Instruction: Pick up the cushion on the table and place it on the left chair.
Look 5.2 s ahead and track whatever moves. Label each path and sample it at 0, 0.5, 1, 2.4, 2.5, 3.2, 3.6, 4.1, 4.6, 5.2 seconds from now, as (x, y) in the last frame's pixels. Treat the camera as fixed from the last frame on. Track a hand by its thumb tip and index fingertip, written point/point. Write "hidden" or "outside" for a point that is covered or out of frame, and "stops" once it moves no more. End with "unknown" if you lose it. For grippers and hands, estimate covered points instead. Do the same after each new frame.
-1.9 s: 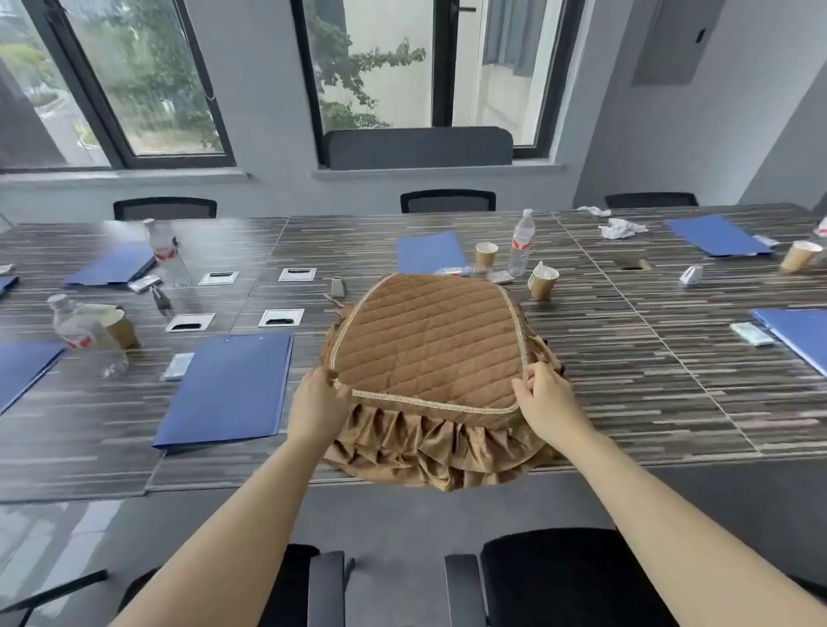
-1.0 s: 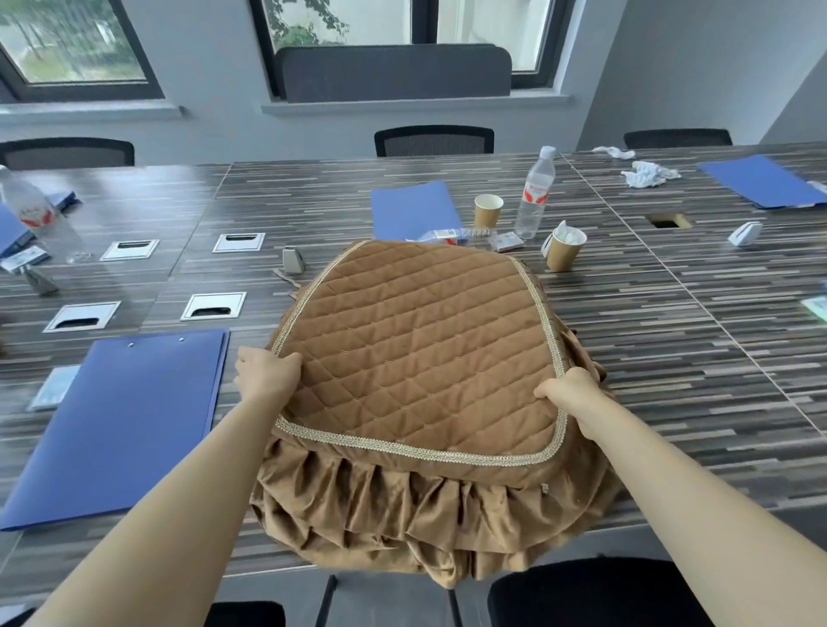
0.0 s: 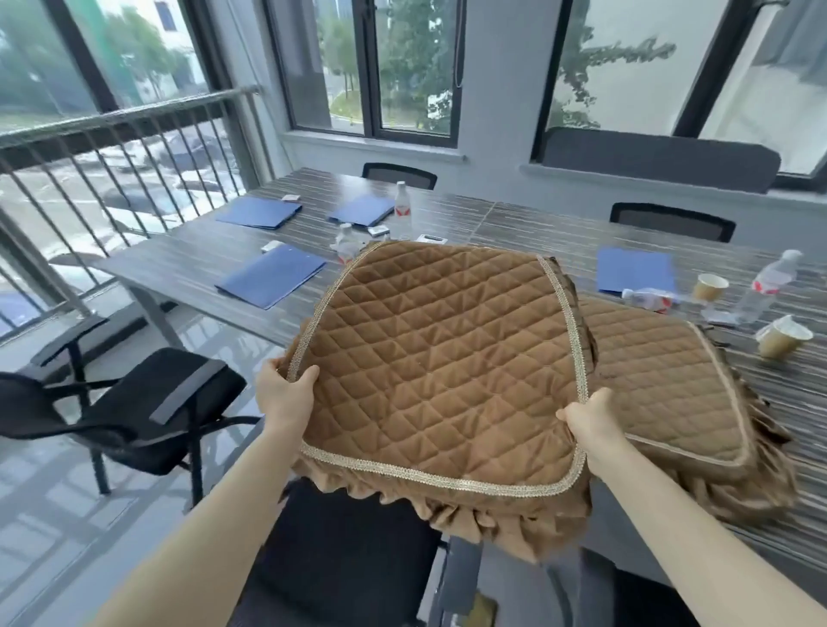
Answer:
brown quilted ruffled cushion: (442, 372) (15, 552) outside outside outside outside (16, 244) (18, 227) (84, 295) (113, 348)
left hand: (313, 364)/(291, 362) outside outside outside outside outside outside outside (48, 310)/(52, 299) (85, 363)/(84, 363)
right hand: (562, 416)/(581, 406) (240, 516)/(260, 490) (46, 489)/(63, 463) (3, 244)/(2, 228) (16, 237)/(5, 223) (27, 210)/(24, 205) (97, 291)/(115, 288) (87, 291)/(113, 278) (131, 340)/(137, 335) (176, 361)/(189, 354)

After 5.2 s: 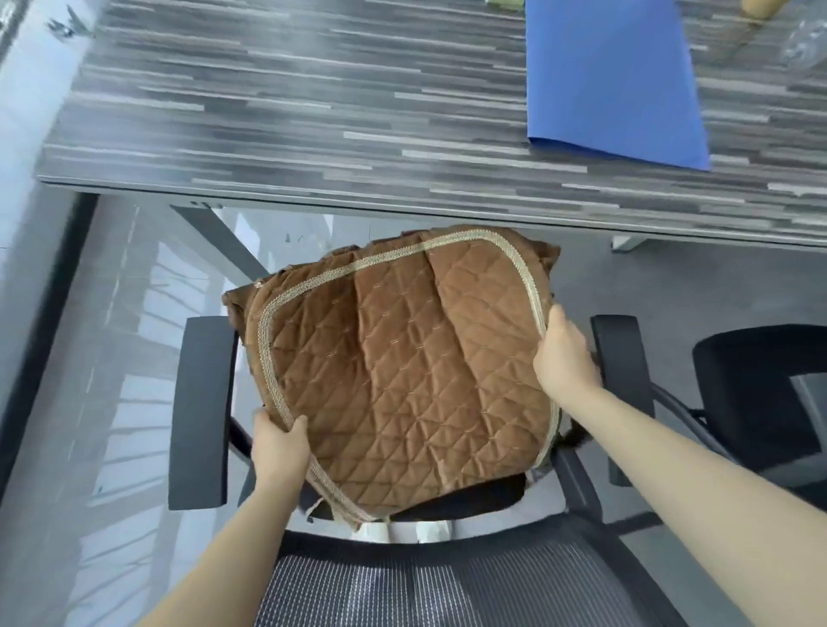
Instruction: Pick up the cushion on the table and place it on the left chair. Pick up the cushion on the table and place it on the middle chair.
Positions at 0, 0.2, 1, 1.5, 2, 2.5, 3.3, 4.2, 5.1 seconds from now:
brown quilted ruffled cushion: (403, 375) (397, 371) (397, 381) (395, 385) (396, 382) (395, 387) (414, 344) stops
left hand: (297, 417)/(281, 414) (289, 399)/(276, 398) (330, 414)/(290, 411) (309, 433)/(282, 401) (387, 403)/(376, 365) (372, 400)/(356, 363) (579, 564)/(563, 507) outside outside
right hand: (553, 343)/(552, 316) (543, 326)/(548, 302) (497, 401)/(531, 391) (505, 417)/(539, 393) (437, 404)/(441, 367) (453, 413)/(454, 377) outside/(763, 546) outside outside

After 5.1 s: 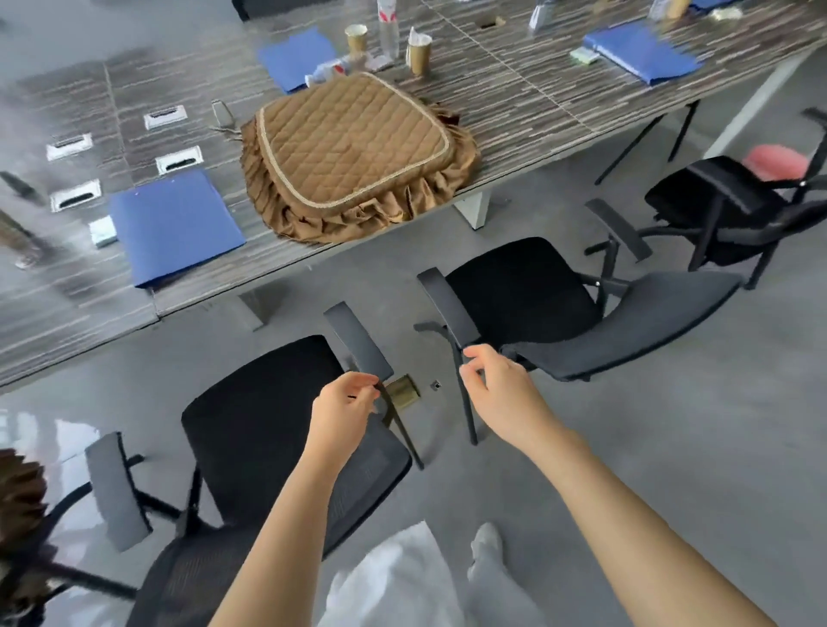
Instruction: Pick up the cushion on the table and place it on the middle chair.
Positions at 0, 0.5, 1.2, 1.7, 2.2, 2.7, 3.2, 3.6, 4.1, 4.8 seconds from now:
brown quilted ruffled cushion: (351, 145) (351, 145) (352, 147) (353, 164) (353, 156) (328, 173) (248, 311) (199, 329) (225, 351) (162, 294)
left hand: (365, 385)/(379, 378) (336, 269)/(339, 258) (304, 174)/(291, 182) (305, 163)/(288, 187) (283, 152)/(268, 154) (235, 211)/(215, 212) (111, 476)/(92, 475) (91, 508)/(24, 530) (97, 356)/(16, 325) outside
right hand: (467, 362)/(465, 347) (440, 223)/(436, 219) (420, 118)/(427, 123) (421, 123)/(436, 132) (421, 110)/(427, 106) (413, 115)/(423, 111) (366, 242)/(368, 226) (238, 248)/(227, 200) (172, 265)/(127, 246) (337, 257)/(343, 247)

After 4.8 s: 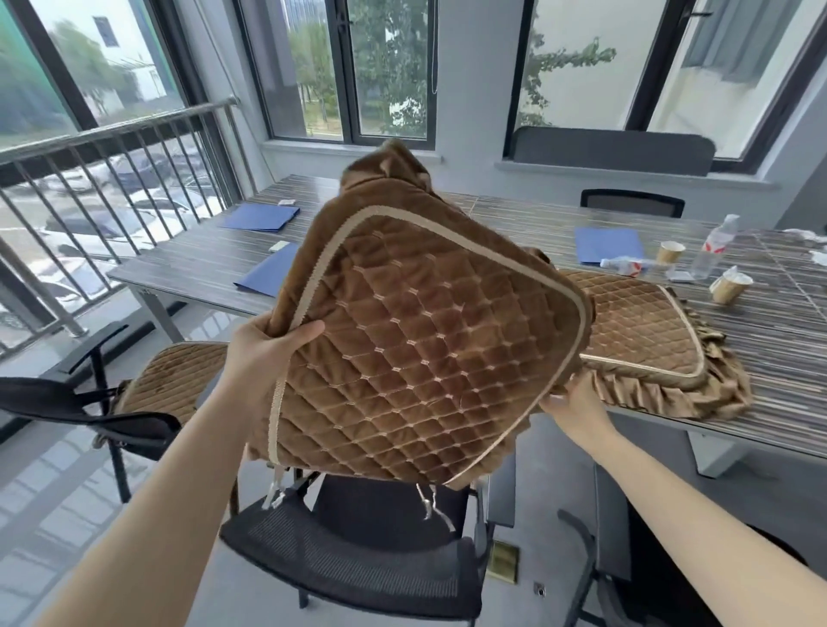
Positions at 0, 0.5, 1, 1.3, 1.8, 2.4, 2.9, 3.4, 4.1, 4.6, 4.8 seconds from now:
brown quilted ruffled cushion: (420, 343) (403, 334) (394, 359) (395, 417) (391, 454) (392, 467) (393, 468) (391, 470) (392, 473) (389, 471) (389, 458)
left hand: (324, 324)/(317, 320) (285, 324)/(282, 319) (299, 353)/(292, 339) (306, 406)/(306, 399) (330, 446)/(326, 440) (333, 465)/(324, 447) (337, 452)/(320, 440) (343, 464)/(349, 437) (380, 462)/(377, 439) (380, 449)/(378, 433) (397, 442)/(395, 431)
right hand: (540, 399)/(550, 396) (510, 365)/(523, 329) (466, 370)/(478, 350) (467, 428)/(468, 414) (454, 433)/(464, 426) (453, 454)/(463, 450) (453, 478)/(473, 484) (445, 490)/(459, 472) (419, 483)/(430, 460) (425, 473)/(427, 449) (426, 460)/(433, 444)

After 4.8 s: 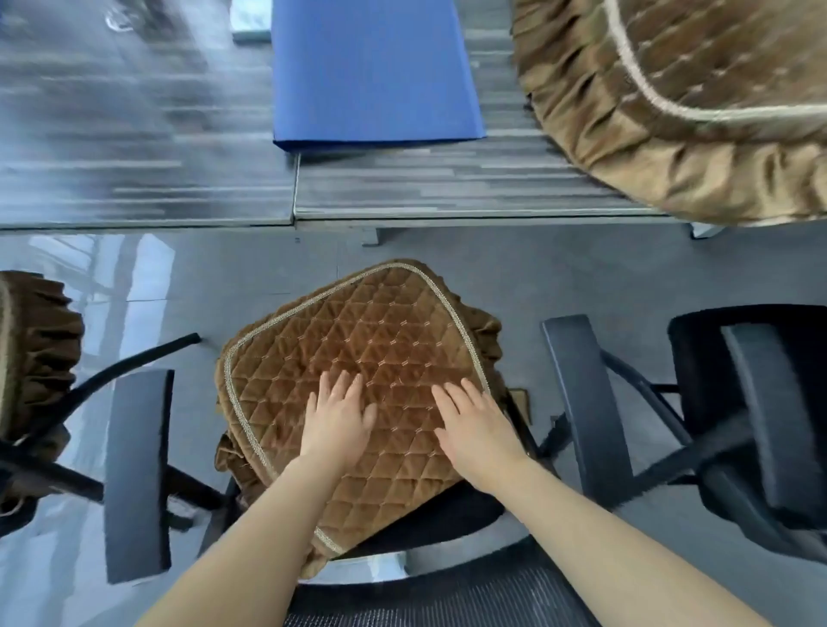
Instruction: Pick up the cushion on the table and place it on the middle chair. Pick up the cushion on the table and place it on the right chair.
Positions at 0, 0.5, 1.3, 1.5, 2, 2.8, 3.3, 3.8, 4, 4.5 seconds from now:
brown quilted ruffled cushion: (717, 65) (717, 65) (717, 65) (717, 65) (609, 124) (637, 124) (728, 160) outside outside outside
left hand: (370, 397)/(356, 368) (720, 559)/(684, 508) outside outside/(826, 70) (656, 26)/(573, 30) outside outside outside outside unknown
right hand: (439, 420)/(438, 378) outside outside outside outside outside outside unknown

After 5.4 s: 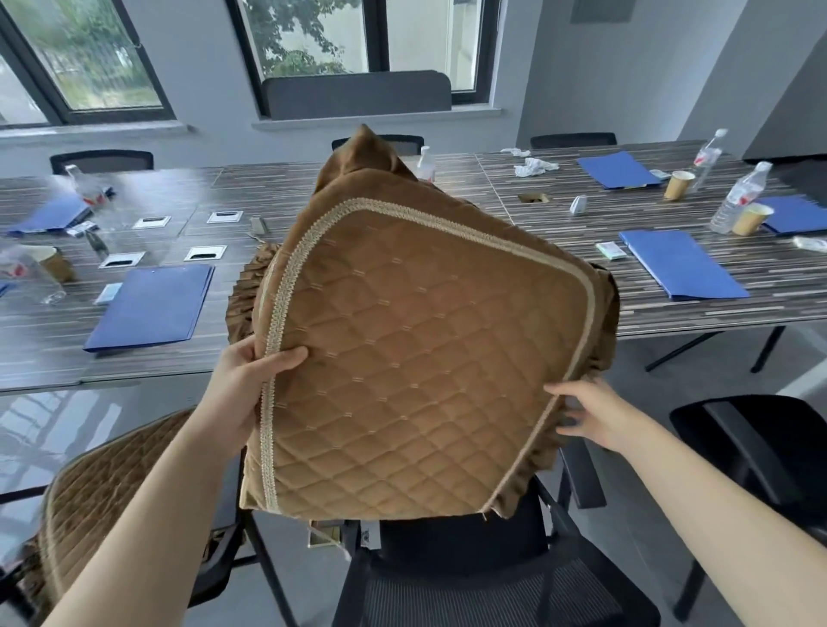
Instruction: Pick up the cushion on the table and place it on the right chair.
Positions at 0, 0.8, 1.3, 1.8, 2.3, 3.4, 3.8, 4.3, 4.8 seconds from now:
brown quilted ruffled cushion: (420, 362) (449, 365) (453, 423) (439, 442) (439, 460) stops
left hand: (313, 362)/(311, 349) (344, 403)/(337, 390) (379, 473)/(364, 464) (379, 480)/(371, 472) (381, 492)/(359, 486) (431, 481)/(419, 457) (433, 466)/(420, 451) (395, 419)/(382, 405) (290, 317)/(284, 319)
right hand: (538, 393)/(556, 373) (554, 372)/(565, 349) (544, 410)/(545, 393) (493, 405)/(499, 395) (500, 449)/(521, 435) (473, 476)/(474, 450) (480, 468)/(475, 440) (460, 393)/(454, 372) (403, 294)/(414, 288)

